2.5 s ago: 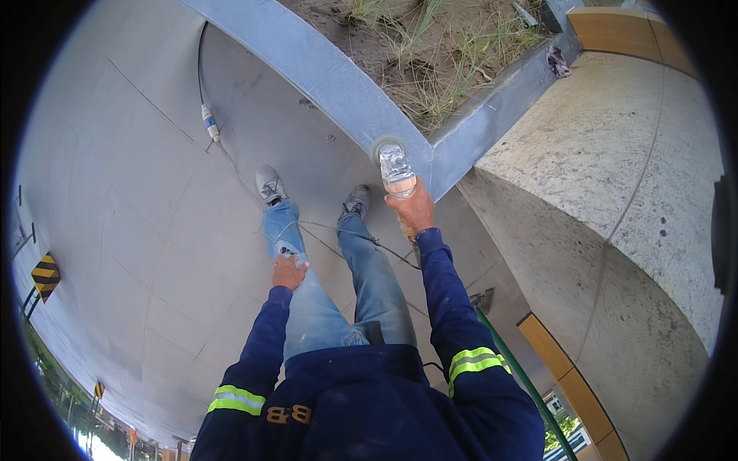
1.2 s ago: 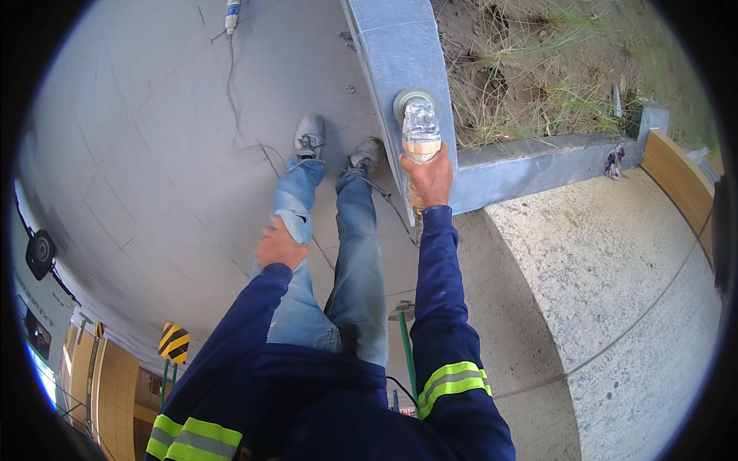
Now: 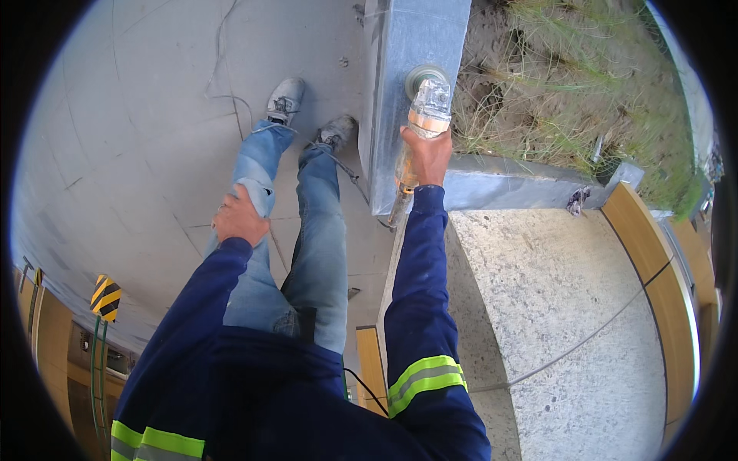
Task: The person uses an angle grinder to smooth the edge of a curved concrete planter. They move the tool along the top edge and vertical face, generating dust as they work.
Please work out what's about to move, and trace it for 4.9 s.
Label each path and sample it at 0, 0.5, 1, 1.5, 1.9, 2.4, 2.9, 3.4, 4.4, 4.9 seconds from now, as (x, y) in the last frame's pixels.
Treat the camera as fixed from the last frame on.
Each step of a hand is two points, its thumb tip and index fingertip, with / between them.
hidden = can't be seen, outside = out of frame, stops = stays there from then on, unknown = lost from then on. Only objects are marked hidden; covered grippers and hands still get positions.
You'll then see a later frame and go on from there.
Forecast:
orange and silver corded angle grinder: (424, 128) (426, 123) (430, 115) (425, 109) (422, 106) (422, 108) (417, 101) (413, 91) (420, 119) (423, 147)
right hand: (404, 128)/(426, 121) (406, 122)/(426, 115) (408, 112)/(427, 105) (404, 107)/(424, 99) (403, 106)/(421, 99) (403, 107)/(423, 100) (397, 101)/(417, 95) (394, 87)/(413, 82) (406, 112)/(423, 109) (410, 134)/(424, 131)

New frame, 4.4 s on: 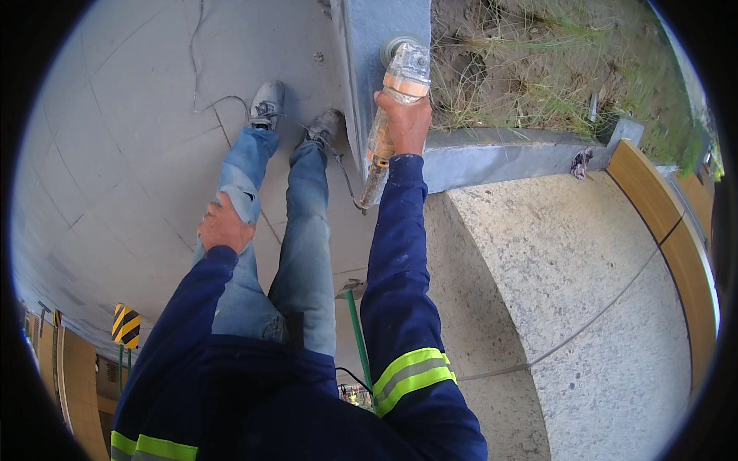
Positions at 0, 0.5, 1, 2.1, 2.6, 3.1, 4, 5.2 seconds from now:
orange and silver corded angle grinder: (399, 100) (407, 128) (413, 126) (394, 135) (420, 127) (385, 145) (403, 135) (410, 125)
left hand: (249, 225)/(220, 197) (251, 226)/(220, 196) (250, 226)/(218, 194) (250, 227)/(218, 196) (265, 237)/(230, 209) (280, 273)/(235, 239) (272, 260)/(239, 235) (275, 260)/(241, 237)
right hand: (383, 95)/(401, 89) (391, 117)/(406, 112) (399, 115)/(413, 111) (376, 131)/(395, 125) (404, 120)/(424, 118) (364, 145)/(391, 138) (382, 132)/(401, 121) (392, 119)/(410, 109)

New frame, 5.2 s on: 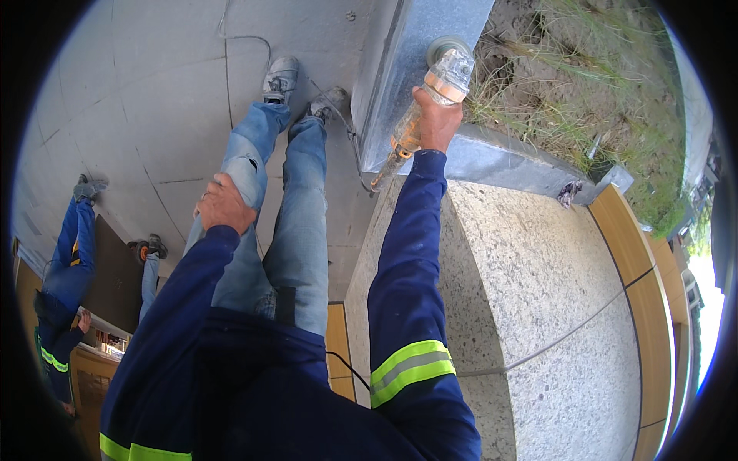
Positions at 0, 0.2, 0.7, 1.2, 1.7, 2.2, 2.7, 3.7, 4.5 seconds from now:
orange and silver corded angle grinder: (432, 100) (435, 122) (412, 118) (406, 129) (404, 140) (410, 146) (406, 144) (381, 160) (394, 151)
right hand: (418, 89)/(436, 86) (416, 112)/(434, 107) (391, 111)/(415, 107) (386, 123)/(412, 117) (386, 134)/(407, 128) (391, 138)/(413, 133) (388, 135)/(411, 131) (364, 155)/(388, 153) (380, 148)/(401, 150)

